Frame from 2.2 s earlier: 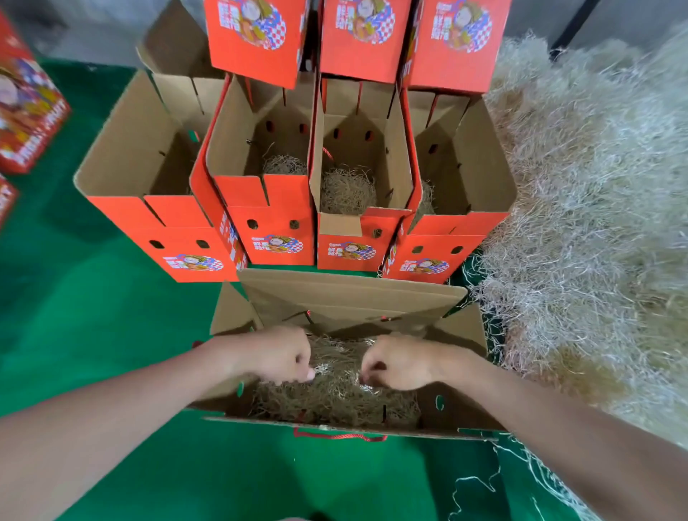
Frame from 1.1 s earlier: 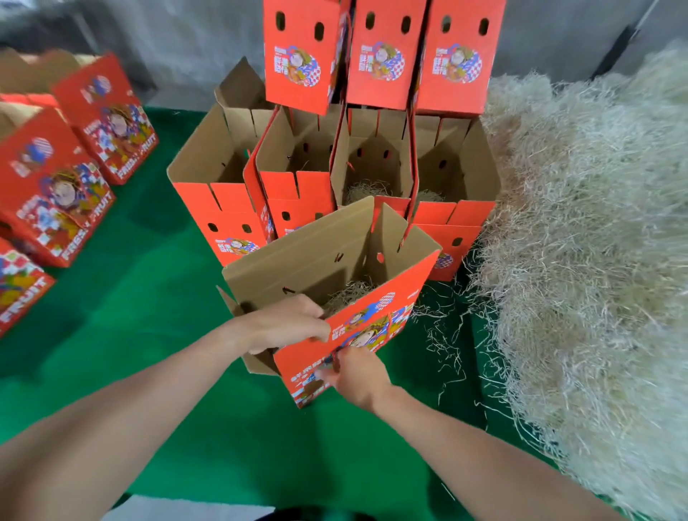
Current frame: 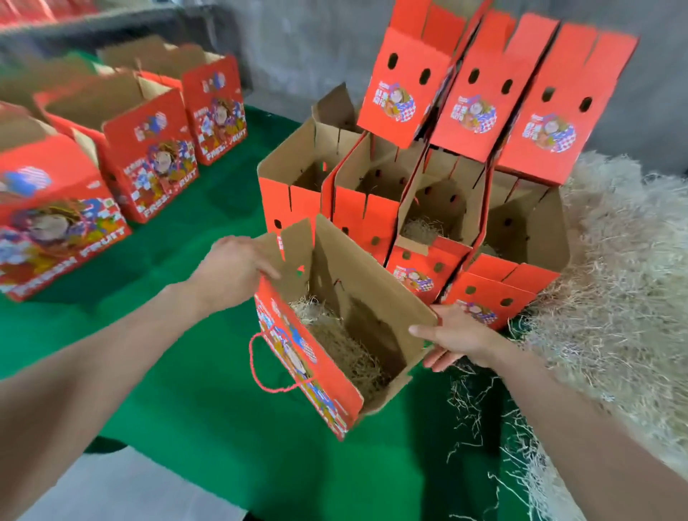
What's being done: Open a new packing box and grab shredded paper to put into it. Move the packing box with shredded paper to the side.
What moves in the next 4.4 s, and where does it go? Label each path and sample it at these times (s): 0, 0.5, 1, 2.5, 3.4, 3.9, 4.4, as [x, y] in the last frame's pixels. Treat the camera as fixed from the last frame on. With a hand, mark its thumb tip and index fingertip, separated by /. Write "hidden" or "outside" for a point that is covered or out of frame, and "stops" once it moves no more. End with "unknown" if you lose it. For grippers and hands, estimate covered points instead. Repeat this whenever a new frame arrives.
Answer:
red cardboard fruit box: [339, 328] [280, 301] [184, 168] [283, 118] [306, 112] stops
red cardboard fruit box: [127, 147] [127, 147] [127, 147] [127, 147] [133, 135] [167, 159] [263, 265]
left hand: [252, 270]/[282, 276] [254, 316]/[234, 271] [156, 173]/[143, 126] [256, 119]/[266, 96] [86, 74]/[82, 62] [68, 52]/[73, 47] [240, 176]/[257, 146]
right hand: [406, 331]/[409, 316] [346, 288]/[343, 298] [235, 219]/[233, 208] [270, 129]/[270, 130] [114, 130]/[114, 129] [189, 120]/[182, 125] [335, 221]/[330, 213]

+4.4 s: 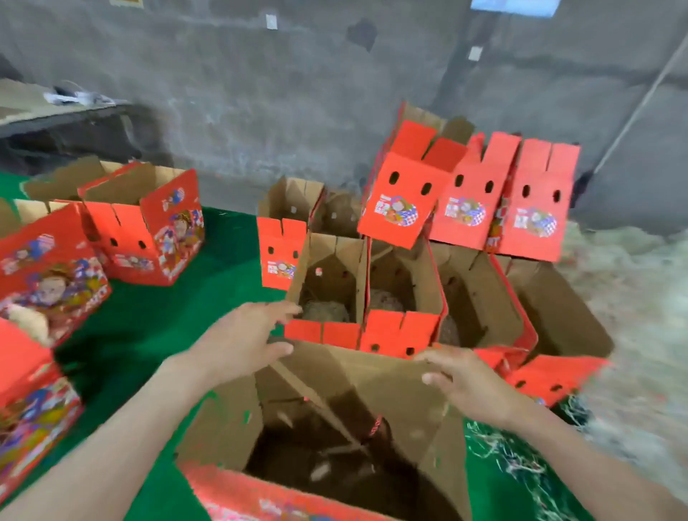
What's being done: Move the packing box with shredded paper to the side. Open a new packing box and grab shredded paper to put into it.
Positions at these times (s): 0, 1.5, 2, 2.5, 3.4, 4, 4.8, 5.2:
red cardboard fruit box: [328, 440] [520, 518] outside [575, 509] outside stops
left hand: [295, 345]/[302, 301] [520, 441]/[519, 440] [521, 449]/[515, 449] [550, 426]/[543, 431] outside outside outside outside
right hand: [421, 375]/[407, 363] [556, 438]/[561, 459] [520, 417]/[516, 415] [638, 386]/[619, 385] outside outside outside outside

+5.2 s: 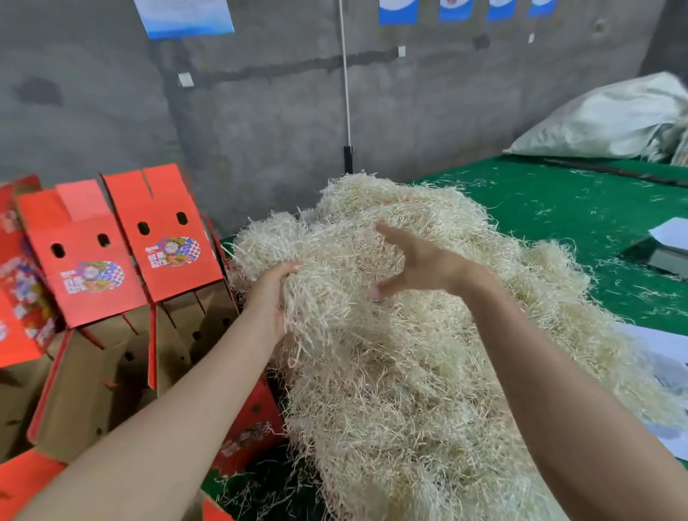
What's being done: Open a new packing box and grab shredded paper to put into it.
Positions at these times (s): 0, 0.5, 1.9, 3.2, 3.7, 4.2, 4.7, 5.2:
bunch of shredded paper: [320, 295] [352, 342] [228, 183] outside outside outside outside outside
left hand: [307, 265]/[311, 272] [351, 359]/[346, 346] [219, 220]/[220, 199] outside outside outside outside outside
right hand: [367, 295]/[372, 223] [405, 324]/[402, 322] [314, 210]/[304, 206] outside outside outside outside outside

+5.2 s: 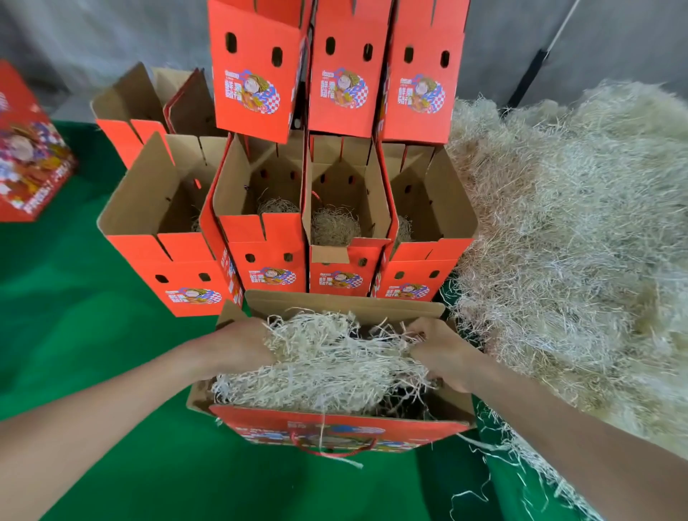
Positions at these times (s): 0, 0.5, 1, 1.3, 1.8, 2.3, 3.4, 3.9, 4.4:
bunch of shredded paper: [323, 365] [321, 371] [332, 361] [334, 365] [348, 365] [334, 360] [331, 362] [336, 386] [329, 390]
left hand: [272, 356]/[271, 348] [333, 332]/[318, 321] [310, 330]/[314, 306] [305, 349]/[317, 321] [309, 373]/[298, 345] [290, 335]/[292, 317] [343, 341]/[304, 334] [286, 361]/[288, 371] [283, 366]/[280, 374]
right hand: [411, 357]/[395, 333] [352, 355]/[348, 351] [367, 341]/[366, 348] [361, 358]/[367, 355] [373, 340]/[366, 340] [392, 353]/[397, 338] [355, 390]/[347, 374] [376, 371]/[380, 374] [377, 378]/[386, 381]

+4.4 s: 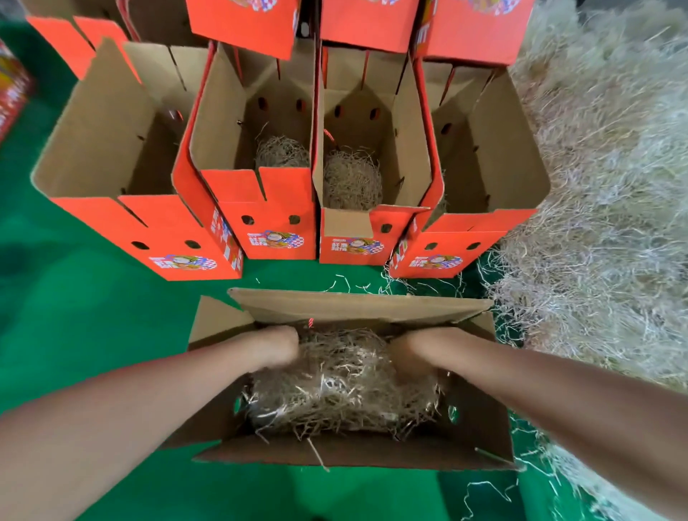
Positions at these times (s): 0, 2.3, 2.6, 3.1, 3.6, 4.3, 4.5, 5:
bunch of shredded paper: [342, 381] [339, 406] [345, 401] [335, 380] stops
left hand: [290, 351]/[286, 363] [291, 366]/[290, 368] [299, 382]/[292, 382] [286, 389]/[286, 382] [300, 379]/[292, 377] [335, 396]/[350, 386] [313, 367]/[318, 352] [262, 404]/[262, 398]
right hand: [399, 372]/[407, 371] [358, 375]/[359, 382] [369, 371]/[382, 373] [386, 398]/[377, 393] [386, 387]/[370, 382] [383, 374]/[377, 371] [381, 379]/[373, 367] [409, 402]/[392, 387]

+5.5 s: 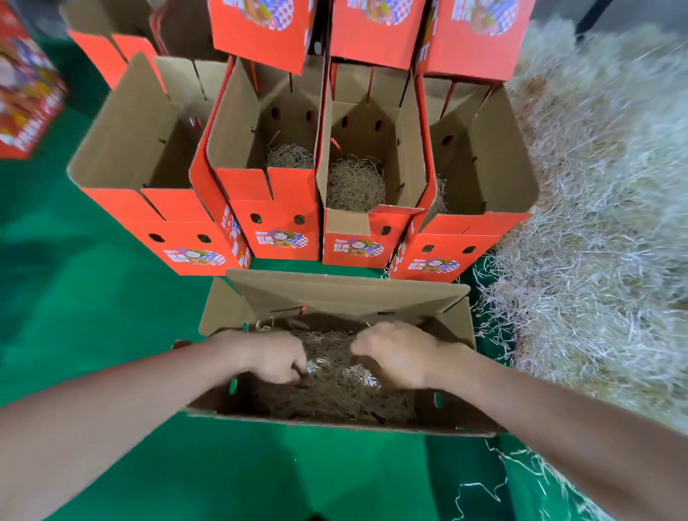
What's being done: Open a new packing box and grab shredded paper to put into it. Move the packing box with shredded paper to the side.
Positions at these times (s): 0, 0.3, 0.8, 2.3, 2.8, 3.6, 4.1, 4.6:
red cardboard fruit box: [339, 354] [345, 364] [244, 367] [8, 138] [26, 134] [54, 139] stops
red cardboard fruit box: hidden hidden outside outside outside outside [167, 325] [325, 339]
left hand: [294, 368]/[290, 374] [303, 334]/[304, 320] [216, 301]/[212, 275] outside outside outside outside [267, 256]/[273, 243]
right hand: [371, 354]/[350, 358] [400, 289]/[391, 256] [321, 292]/[344, 301] outside/[19, 81] [14, 153]/[45, 152] outside [5, 338]/[100, 386] [344, 463]/[367, 444]

